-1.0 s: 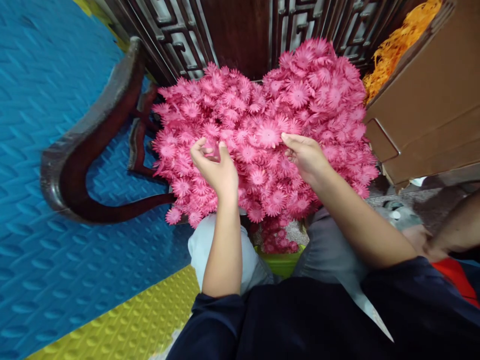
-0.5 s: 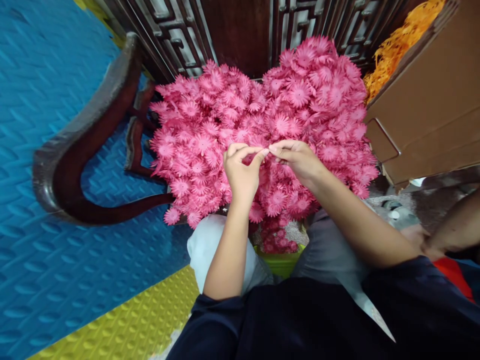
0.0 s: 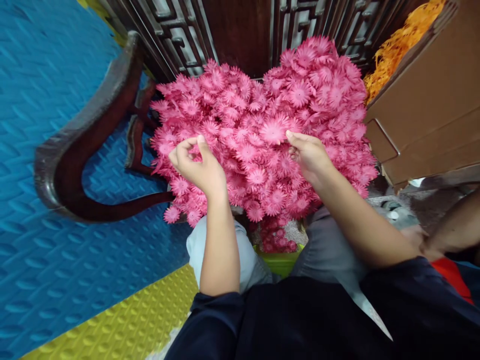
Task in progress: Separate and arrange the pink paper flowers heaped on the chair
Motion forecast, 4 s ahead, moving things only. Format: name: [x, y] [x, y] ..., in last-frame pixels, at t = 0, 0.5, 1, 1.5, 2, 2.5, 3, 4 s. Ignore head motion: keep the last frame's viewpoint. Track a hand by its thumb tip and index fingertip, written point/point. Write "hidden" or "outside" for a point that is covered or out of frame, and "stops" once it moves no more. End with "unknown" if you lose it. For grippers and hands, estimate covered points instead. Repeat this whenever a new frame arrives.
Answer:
pink paper flower stack: [274, 131] [264, 145] [264, 146] [264, 149] [263, 149] [264, 142] [264, 148] [266, 142]
left hand: [201, 141]/[199, 140] [265, 149]/[265, 149] [265, 150]/[265, 150] [265, 151]/[268, 154] [260, 151]/[264, 155] [227, 140]/[219, 130] [267, 149]/[268, 150] [270, 146]/[270, 148]
right hand: [283, 134]/[281, 138] [267, 147]/[268, 148] [266, 148]/[269, 151] [265, 150]/[269, 151] [262, 150]/[267, 153] [273, 138]/[276, 144] [267, 148]/[268, 149] [271, 141]/[272, 144]

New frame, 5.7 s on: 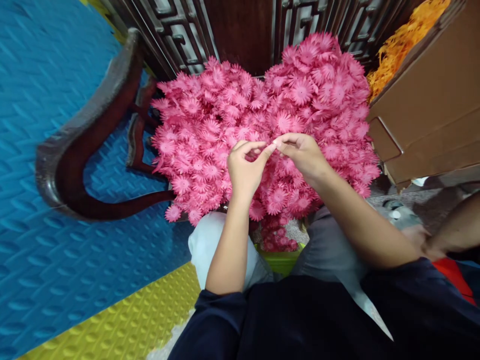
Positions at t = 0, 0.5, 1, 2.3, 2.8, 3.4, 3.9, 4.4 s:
pink paper flower stack: [270, 145] [278, 138] [295, 121] [267, 139] [265, 140] [273, 135] [279, 123] [263, 143]
left hand: [274, 145]/[270, 146] [261, 137]/[258, 144] [239, 132]/[235, 136] [268, 141]/[264, 142] [262, 137]/[261, 145] [268, 142]/[266, 145] [251, 135]/[247, 140] [265, 140]/[261, 143]
right hand: [268, 143]/[273, 147] [286, 132]/[288, 138] [306, 121]/[308, 122] [267, 141]/[275, 151] [265, 140]/[267, 150] [279, 131]/[279, 140] [287, 125]/[287, 136] [261, 148]/[266, 147]

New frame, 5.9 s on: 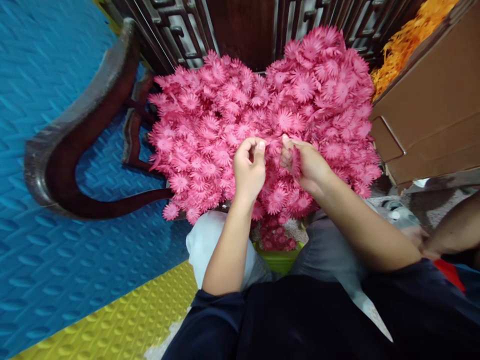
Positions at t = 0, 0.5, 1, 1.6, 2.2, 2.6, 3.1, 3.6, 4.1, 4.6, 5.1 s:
pink paper flower stack: [275, 143] [279, 129] [284, 125] [287, 120] [287, 120] [287, 120] [287, 120] [287, 120] hidden hidden hidden
pink paper flower stack: hidden hidden hidden hidden hidden [275, 148] [253, 138] [257, 137] [262, 144] [261, 143] [265, 138]
left hand: [258, 135]/[260, 149] [226, 137]/[220, 132] [265, 143]/[265, 143] [258, 142]/[261, 145] [218, 141]/[207, 132] [285, 154]/[283, 151] [242, 136]/[233, 129] [250, 144]/[244, 131] [268, 146]/[264, 145] [259, 144]/[261, 148] [229, 133]/[232, 140]
right hand: [286, 134]/[294, 146] [289, 124]/[299, 140] [287, 127]/[288, 127] [293, 131]/[289, 131] [279, 135]/[280, 140] [277, 127]/[281, 137] [259, 151]/[263, 154] [267, 145]/[269, 151] [267, 147]/[268, 151] [262, 148]/[265, 153] [275, 140]/[278, 144]

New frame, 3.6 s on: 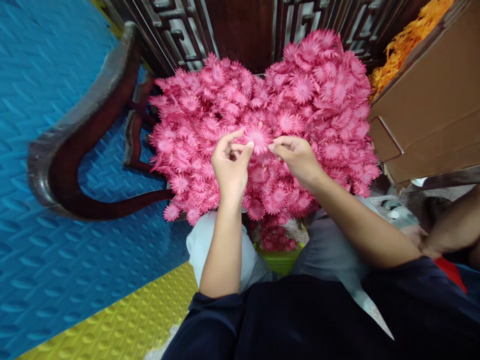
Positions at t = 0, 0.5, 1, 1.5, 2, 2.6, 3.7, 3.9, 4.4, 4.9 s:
pink paper flower stack: [257, 138] [263, 145] [261, 143] [265, 139] [268, 145] [264, 139] [265, 140] [262, 140] stops
left hand: [250, 145]/[245, 132] [268, 147]/[265, 146] [260, 145]/[261, 149] [230, 134]/[233, 140] [255, 139]/[253, 138] [262, 140]/[258, 136] [269, 143]/[260, 133] [266, 141]/[257, 134] [265, 140]/[255, 129] [256, 136]/[246, 130]
right hand: [268, 146]/[270, 152] [267, 147]/[268, 152] [263, 149]/[266, 153] [276, 140]/[279, 145] [279, 147]/[283, 151] [268, 143]/[269, 136] [266, 148]/[266, 146] [264, 149]/[265, 147] [271, 141]/[268, 145] [270, 139]/[265, 143]

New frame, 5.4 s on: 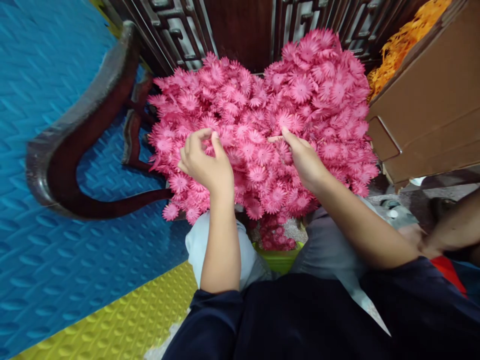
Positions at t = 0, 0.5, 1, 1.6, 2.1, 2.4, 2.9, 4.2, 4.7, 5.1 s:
pink paper flower stack: hidden [274, 147] [256, 143] [264, 142] [264, 146] [266, 147] [264, 148] [255, 150] [259, 137] [263, 148]
pink paper flower: hidden hidden hidden hidden hidden hidden hidden [233, 142] [224, 142] [217, 142]
left hand: [219, 134]/[215, 134] [261, 146]/[266, 150] [245, 134]/[248, 152] [264, 145]/[265, 144] [262, 143]/[262, 147] [271, 146]/[263, 145] [270, 149]/[262, 147] [216, 130]/[219, 145] [247, 142]/[245, 142] [266, 150]/[266, 153]
right hand: [279, 127]/[268, 143] [278, 136]/[273, 137] [259, 154]/[268, 157] [264, 146]/[271, 151] [263, 147]/[268, 151] [263, 149]/[266, 152] [263, 151]/[265, 152] [262, 149]/[272, 159] [267, 145]/[270, 151] [263, 148]/[267, 155]

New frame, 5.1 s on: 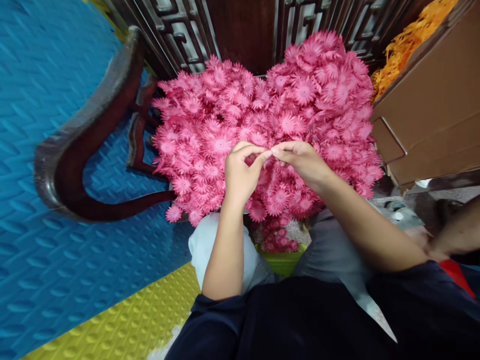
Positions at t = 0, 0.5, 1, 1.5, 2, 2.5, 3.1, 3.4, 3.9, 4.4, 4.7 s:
pink paper flower stack: [267, 150] [263, 152] [268, 149] [268, 150] [266, 139] [268, 146] [274, 135] [270, 137] [266, 143] [271, 142] [263, 143]
pink paper flower: hidden hidden hidden hidden hidden hidden [250, 134] [217, 142] [221, 146] hidden hidden
pink paper flower: hidden hidden hidden hidden hidden hidden hidden hidden hidden [250, 140] [215, 125]
left hand: [270, 152]/[270, 155] [262, 152]/[266, 157] [264, 147]/[267, 157] [259, 151]/[261, 158] [238, 142]/[232, 138] [268, 148]/[268, 154] [237, 143]/[240, 148] [225, 139]/[220, 136] [268, 150]/[269, 154] [235, 146]/[237, 149] [235, 145]/[232, 143]
right hand: [267, 151]/[270, 157] [262, 158]/[266, 155] [270, 150]/[273, 154] [270, 148]/[272, 150] [276, 141]/[278, 144] [270, 149]/[272, 150] [284, 134]/[286, 141] [282, 137]/[281, 141] [272, 149]/[271, 149] [280, 139]/[282, 146] [275, 144]/[274, 144]

